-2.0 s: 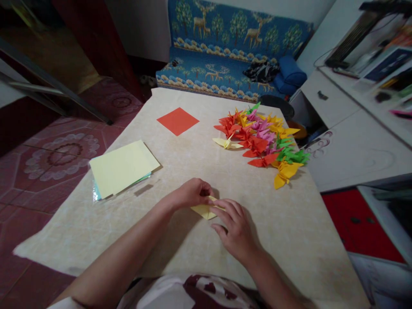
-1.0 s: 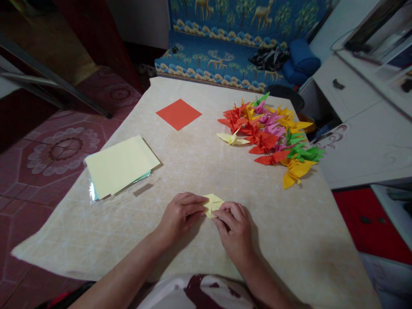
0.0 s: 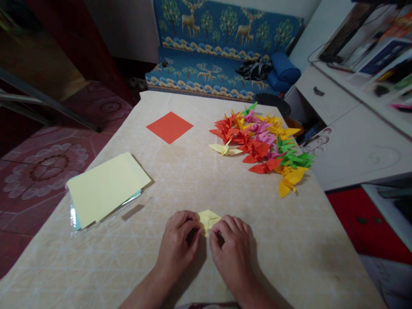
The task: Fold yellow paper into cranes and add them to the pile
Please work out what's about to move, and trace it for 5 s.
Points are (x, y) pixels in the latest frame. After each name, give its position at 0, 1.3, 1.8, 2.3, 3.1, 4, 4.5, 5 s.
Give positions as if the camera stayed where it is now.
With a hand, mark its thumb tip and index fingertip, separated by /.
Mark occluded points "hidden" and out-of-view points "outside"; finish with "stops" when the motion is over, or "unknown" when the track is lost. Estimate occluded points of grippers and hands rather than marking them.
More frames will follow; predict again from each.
pale yellow partly folded origami paper: (208, 221) (208, 221) (208, 223) (210, 224) (209, 223) (210, 237) stops
left hand: (200, 229)/(203, 228) (200, 228)/(201, 230) (192, 231)/(199, 229) (194, 229)/(202, 232) (188, 228)/(195, 230) (199, 239)/(203, 238) (203, 247)/(212, 243) (207, 244)/(214, 241)
right hand: (215, 230)/(215, 238) (217, 229)/(216, 235) (220, 229)/(218, 224) (229, 235)/(223, 228) (229, 227)/(225, 215) (232, 240)/(221, 239) (221, 241)/(217, 243) (225, 232)/(224, 235)

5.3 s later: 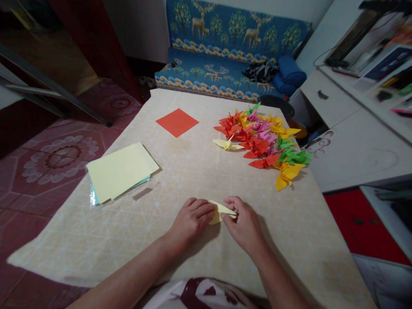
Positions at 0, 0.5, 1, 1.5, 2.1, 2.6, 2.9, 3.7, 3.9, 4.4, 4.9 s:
pale yellow partly folded origami paper: (217, 211) (218, 202) (215, 200) (215, 199) (214, 198) (214, 198) (214, 197) (215, 199) (215, 199) (216, 200) (213, 203)
left hand: (213, 218)/(218, 215) (213, 201)/(217, 204) (207, 203)/(215, 203) (210, 207)/(215, 203) (208, 207)/(211, 206) (208, 205)/(211, 206) (207, 204)/(209, 205) (204, 206)/(216, 206) (204, 206)/(216, 205) (203, 203)/(212, 202) (197, 196)/(205, 189)
right hand: (227, 213)/(224, 202) (229, 200)/(225, 201) (220, 210)/(216, 204) (221, 209)/(216, 204) (218, 207)/(216, 210) (222, 206)/(221, 210) (222, 205)/(222, 210) (227, 207)/(223, 205) (227, 208)/(223, 206) (228, 207)/(224, 202) (225, 208)/(228, 211)

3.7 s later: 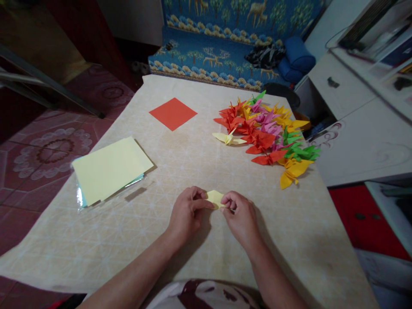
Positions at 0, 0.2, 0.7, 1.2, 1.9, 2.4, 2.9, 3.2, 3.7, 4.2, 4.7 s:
pale yellow partly folded origami paper: (215, 199) (215, 199) (216, 200) (213, 204) (208, 212) (212, 212) stops
left hand: (203, 207)/(216, 207) (203, 207)/(216, 207) (202, 204)/(211, 203) (195, 197)/(204, 190) (212, 206)/(211, 201) (203, 226)/(212, 216) (201, 222)/(209, 217) (202, 220)/(209, 217) (202, 215)/(205, 216) (201, 215)/(204, 216) (195, 216)/(205, 217)
right hand: (228, 208)/(223, 206) (228, 209)/(223, 207) (229, 208)/(225, 203) (226, 210)/(228, 212) (223, 221)/(219, 211) (219, 220)/(212, 220) (215, 224)/(213, 217) (217, 221)/(211, 221) (218, 217)/(216, 222) (218, 215)/(217, 220) (226, 218)/(222, 209)

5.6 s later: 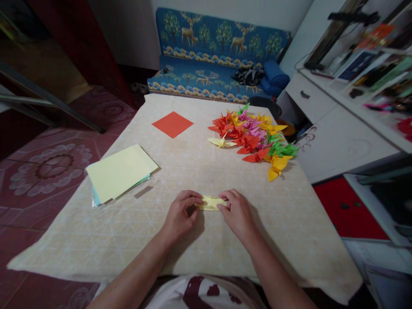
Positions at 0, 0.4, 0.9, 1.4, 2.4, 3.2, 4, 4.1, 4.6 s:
pale yellow partly folded origami paper: (211, 203) (210, 201) (213, 194) (216, 191) (212, 198) stops
left hand: (196, 208)/(206, 205) (196, 197)/(192, 183) (214, 192)/(215, 193) (213, 194)/(212, 191) (204, 203)/(208, 201) (207, 202)/(206, 200) stops
right hand: (222, 206)/(219, 199) (220, 204)/(221, 207) (218, 194)/(217, 197) (215, 197)/(218, 196) (221, 206)/(216, 202) (216, 203)/(213, 204) (218, 201)/(216, 204) stops

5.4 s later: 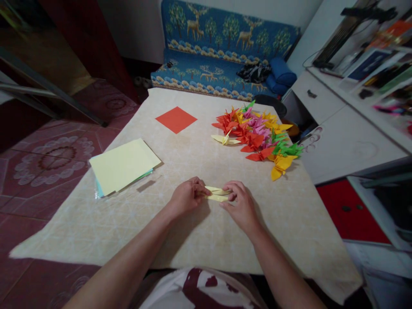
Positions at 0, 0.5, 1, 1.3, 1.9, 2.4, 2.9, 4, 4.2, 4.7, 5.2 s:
pale yellow partly folded origami paper: (216, 194) (215, 193) (215, 192) (213, 192) (211, 193) (212, 194) (205, 191) (211, 187) stops
left hand: (201, 197)/(211, 195) (205, 198)/(209, 194) (205, 192)/(211, 186) (205, 187)/(209, 188) (210, 194)/(211, 190) (210, 193)/(211, 192) (199, 178)/(200, 171) (208, 182)/(207, 195) (209, 183)/(210, 190) (211, 185)/(207, 187) (209, 184)/(207, 186)
right hand: (225, 202)/(223, 191) (220, 198)/(218, 184) (217, 193)/(216, 195) (224, 181)/(216, 187) (214, 191)/(214, 187) (216, 191)/(215, 193) (215, 190)/(212, 193) (216, 185)/(217, 194) (216, 185)/(216, 193) (216, 184)/(220, 182) (215, 185)/(218, 185)

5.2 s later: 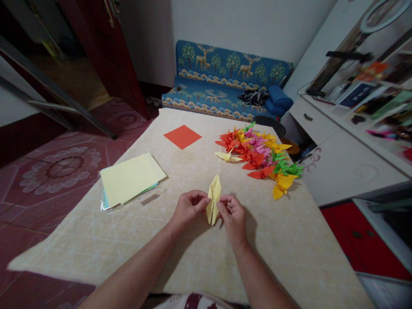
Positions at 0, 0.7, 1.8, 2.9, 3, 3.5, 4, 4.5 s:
pale yellow partly folded origami paper: (214, 200) (215, 200) (215, 195) (212, 197) (213, 198) (216, 201) (222, 204) (221, 203)
left hand: (213, 200)/(210, 202) (213, 201)/(212, 200) (212, 203)/(215, 204) (212, 203)/(211, 206) (212, 201)/(207, 198) (213, 206)/(206, 194) (212, 212)/(221, 206) (214, 206)/(214, 205)

